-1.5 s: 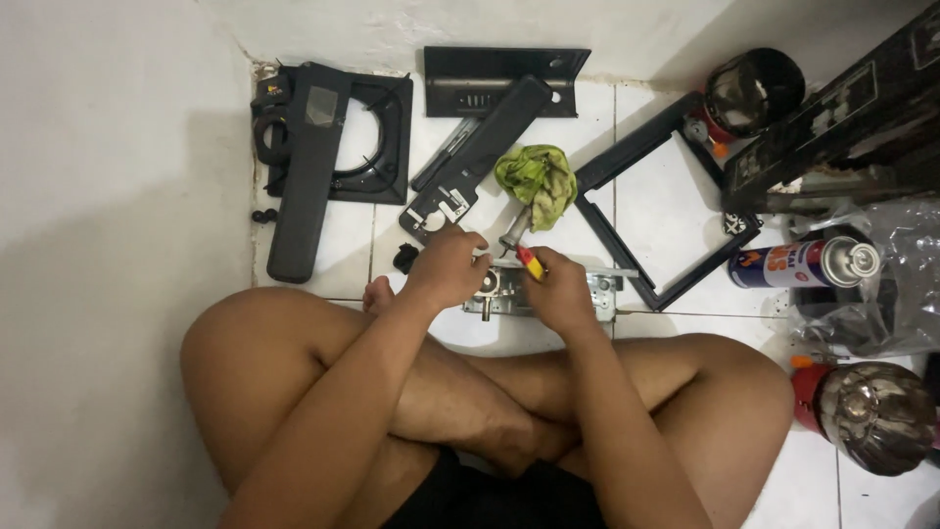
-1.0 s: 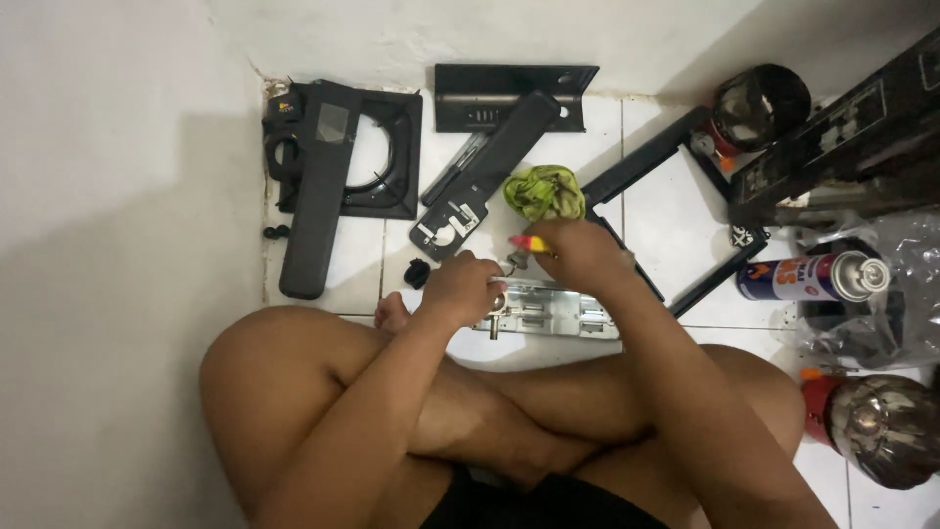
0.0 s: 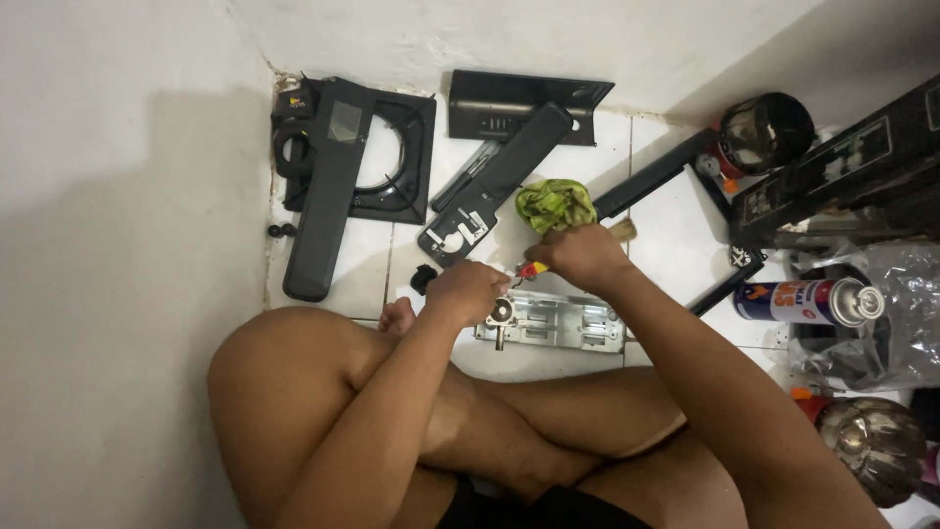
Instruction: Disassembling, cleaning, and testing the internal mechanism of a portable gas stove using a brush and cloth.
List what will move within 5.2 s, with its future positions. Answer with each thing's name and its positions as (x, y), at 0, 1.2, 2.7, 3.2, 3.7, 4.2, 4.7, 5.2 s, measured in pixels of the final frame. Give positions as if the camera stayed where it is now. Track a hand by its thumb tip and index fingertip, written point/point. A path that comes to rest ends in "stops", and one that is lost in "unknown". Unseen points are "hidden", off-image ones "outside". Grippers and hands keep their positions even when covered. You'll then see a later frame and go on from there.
silver metal stove chassis with valve: (549, 320) (553, 330) (527, 326) (519, 288) (497, 285) (515, 296) (508, 300) (547, 344)
yellow brush with red tip: (566, 256) (594, 304) (603, 375) (585, 347) (550, 389) (538, 385) (576, 423) (709, 477)
left hand: (500, 285)/(500, 283) (500, 291)/(502, 292) (503, 316)/(519, 272) (536, 318)/(494, 252) (473, 298)/(465, 240) (507, 312)/(493, 250) (490, 294)/(489, 252) (471, 337)/(519, 287)
right hand: (549, 264)/(535, 258) (572, 318)/(562, 299) (607, 398)/(592, 362) (575, 349)/(568, 318) (541, 385)/(528, 378) (525, 373)/(521, 385) (568, 423)/(561, 419) (696, 491)/(700, 450)

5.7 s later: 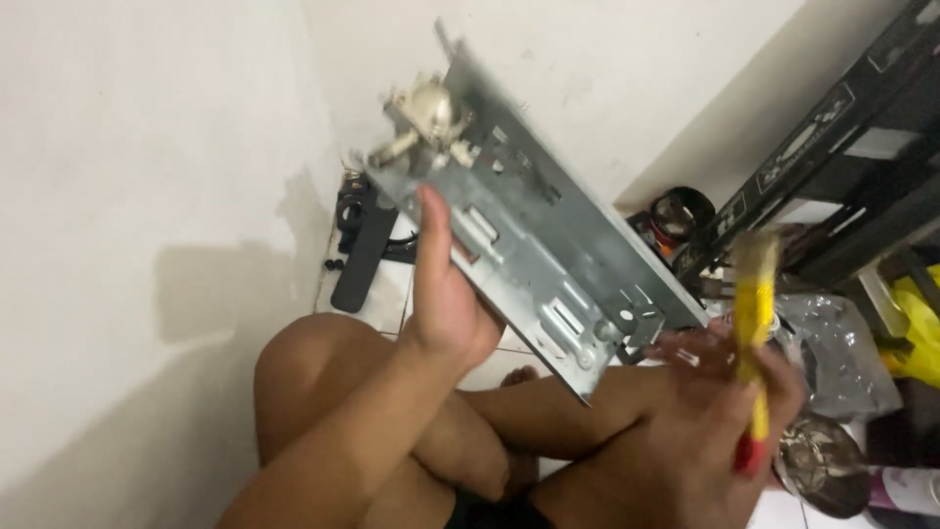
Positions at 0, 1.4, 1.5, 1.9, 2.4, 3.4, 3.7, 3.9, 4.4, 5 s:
silver metal stove chassis with valve: (529, 240) (451, 204) (448, 211) (441, 207) (444, 209) (431, 209) (425, 185) (417, 180) (451, 203) (455, 207)
yellow brush with red tip: (754, 353) (565, 142) (571, 161) (566, 141) (561, 124) (560, 178) (494, 261) (466, 271) stops
green cloth: (526, 249) (526, 249) (526, 249) (526, 249) (526, 249) (526, 249) (526, 249) (526, 249) (513, 241) (616, 233)
left hand: (421, 196)/(496, 168) (492, 244)/(452, 177) (489, 245)/(454, 183) (478, 244)/(465, 197) (482, 245)/(466, 197) (465, 227)/(436, 172) (461, 210)/(408, 161) (454, 204)/(400, 164) (480, 235)/(438, 176) (484, 241)/(447, 179)
right hand: (723, 388)/(748, 341) (613, 215)/(600, 219) (618, 228)/(607, 226) (601, 214)/(596, 211) (599, 195)/(594, 198) (571, 213)/(560, 226) (492, 284)/(494, 279) (506, 251)/(507, 240) (539, 265)/(546, 252) (645, 206)/(638, 195)

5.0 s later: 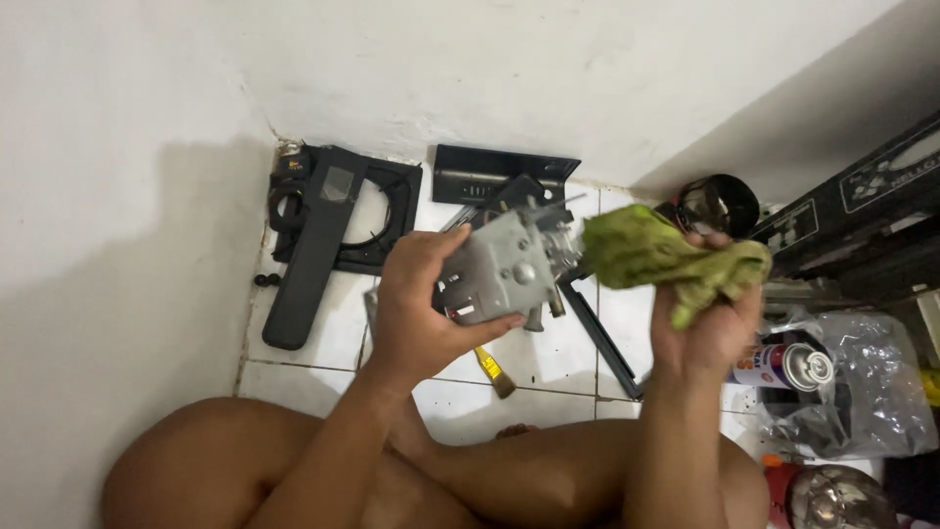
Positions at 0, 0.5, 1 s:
silver metal stove chassis with valve: (477, 275) (447, 295) (457, 298)
green cloth: (668, 257) (560, 332) (601, 299)
left hand: (519, 324)/(467, 233) (496, 330)/(511, 267) (514, 323)/(520, 266)
right hand: (745, 266)/(735, 247) (560, 290)/(574, 273) (592, 266)/(597, 267)

